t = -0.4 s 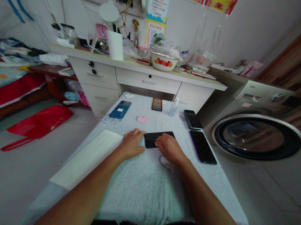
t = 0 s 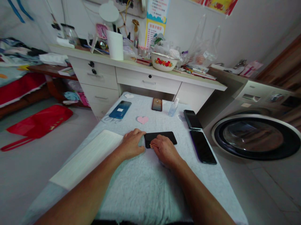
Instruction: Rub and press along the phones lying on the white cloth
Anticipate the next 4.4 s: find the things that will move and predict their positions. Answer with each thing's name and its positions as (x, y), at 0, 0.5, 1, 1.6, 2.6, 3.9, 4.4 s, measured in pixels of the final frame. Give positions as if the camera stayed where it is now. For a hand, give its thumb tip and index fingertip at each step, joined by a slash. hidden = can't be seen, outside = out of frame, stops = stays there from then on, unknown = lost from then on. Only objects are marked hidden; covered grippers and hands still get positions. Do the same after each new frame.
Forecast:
small orange wiping cloth: (152, 146) (151, 147) (149, 147) hidden (151, 147) (168, 144) (176, 142)
right hand: (154, 145)/(151, 147) (146, 147)/(145, 148) (149, 146)/(148, 147) (148, 146)/(147, 148) (152, 146)/(150, 147) (169, 142)/(167, 145) (178, 142)/(175, 144)

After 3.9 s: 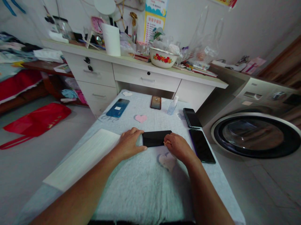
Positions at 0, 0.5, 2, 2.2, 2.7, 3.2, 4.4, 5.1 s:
small orange wiping cloth: (166, 143) (174, 141) (154, 146) (155, 145) (172, 141) (172, 135) (153, 141) (162, 137)
right hand: (167, 141)/(165, 144) (177, 141)/(174, 143) (154, 145)/(152, 147) (155, 144)/(153, 146) (174, 141)/(172, 143) (173, 135)/(171, 135) (154, 142)/(153, 145) (162, 136)/(161, 140)

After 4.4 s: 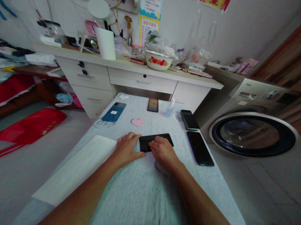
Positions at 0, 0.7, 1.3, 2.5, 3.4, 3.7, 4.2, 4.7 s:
black-screen smartphone: (156, 141) (156, 143) (156, 142) (157, 140) (157, 149) (156, 146) (156, 141) (156, 137)
small orange wiping cloth: (150, 146) (159, 141) (171, 136) (173, 141) (174, 142) (175, 140) (175, 140) (165, 155)
left hand: (144, 153)/(142, 137) (144, 152)/(143, 137) (143, 152)/(143, 138) (143, 149)/(142, 132) (143, 150)/(146, 147) (142, 148)/(144, 144) (144, 148)/(145, 142) (150, 149)/(146, 144)
right hand: (151, 147)/(150, 149) (160, 140)/(158, 144) (172, 136)/(171, 132) (173, 139)/(171, 143) (172, 139)/(171, 142) (175, 135)/(173, 138) (176, 137)/(174, 137) (161, 147)/(161, 153)

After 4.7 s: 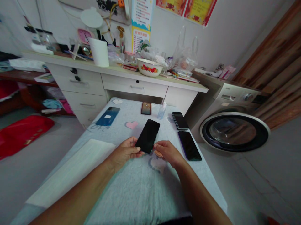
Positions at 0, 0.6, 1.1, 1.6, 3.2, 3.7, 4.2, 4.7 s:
black-screen smartphone: (148, 136) (158, 139) (182, 147) (194, 147) (190, 144) stops
small orange wiping cloth: (158, 153) (165, 161) (192, 168) (207, 163) hidden (158, 142) stops
left hand: (143, 149)/(140, 145) (151, 155)/(151, 155) (177, 163)/(174, 164) (191, 164)/(188, 164) (174, 158)/(170, 160) (131, 139)/(128, 141) (114, 123)/(103, 122) (116, 123)/(102, 121)
right hand: (153, 146)/(154, 152) (161, 153)/(164, 157) (187, 158)/(188, 163) (203, 156)/(203, 162) unknown

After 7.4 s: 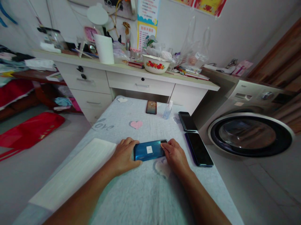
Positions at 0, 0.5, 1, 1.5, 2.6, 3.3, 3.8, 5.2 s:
small orange wiping cloth: (164, 146) (147, 153) (158, 145) hidden hidden (164, 141) stops
right hand: (164, 147)/(160, 149) (150, 155)/(146, 154) (160, 146)/(157, 146) (146, 152)/(145, 152) (146, 148)/(143, 149) (165, 140)/(163, 142) (167, 141)/(165, 142) (165, 140)/(163, 143)

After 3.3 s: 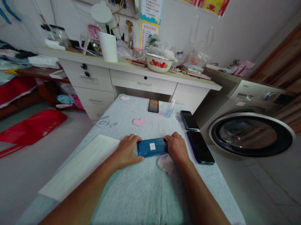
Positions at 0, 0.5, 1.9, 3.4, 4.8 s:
left hand: (141, 157)/(142, 143) (142, 158)/(142, 143) (142, 157)/(142, 143) (142, 157)/(141, 130) (142, 157)/(140, 129)
right hand: (167, 138)/(165, 140) (169, 138)/(167, 140) (167, 137)/(165, 141) (145, 139)/(143, 141) (145, 139)/(143, 140)

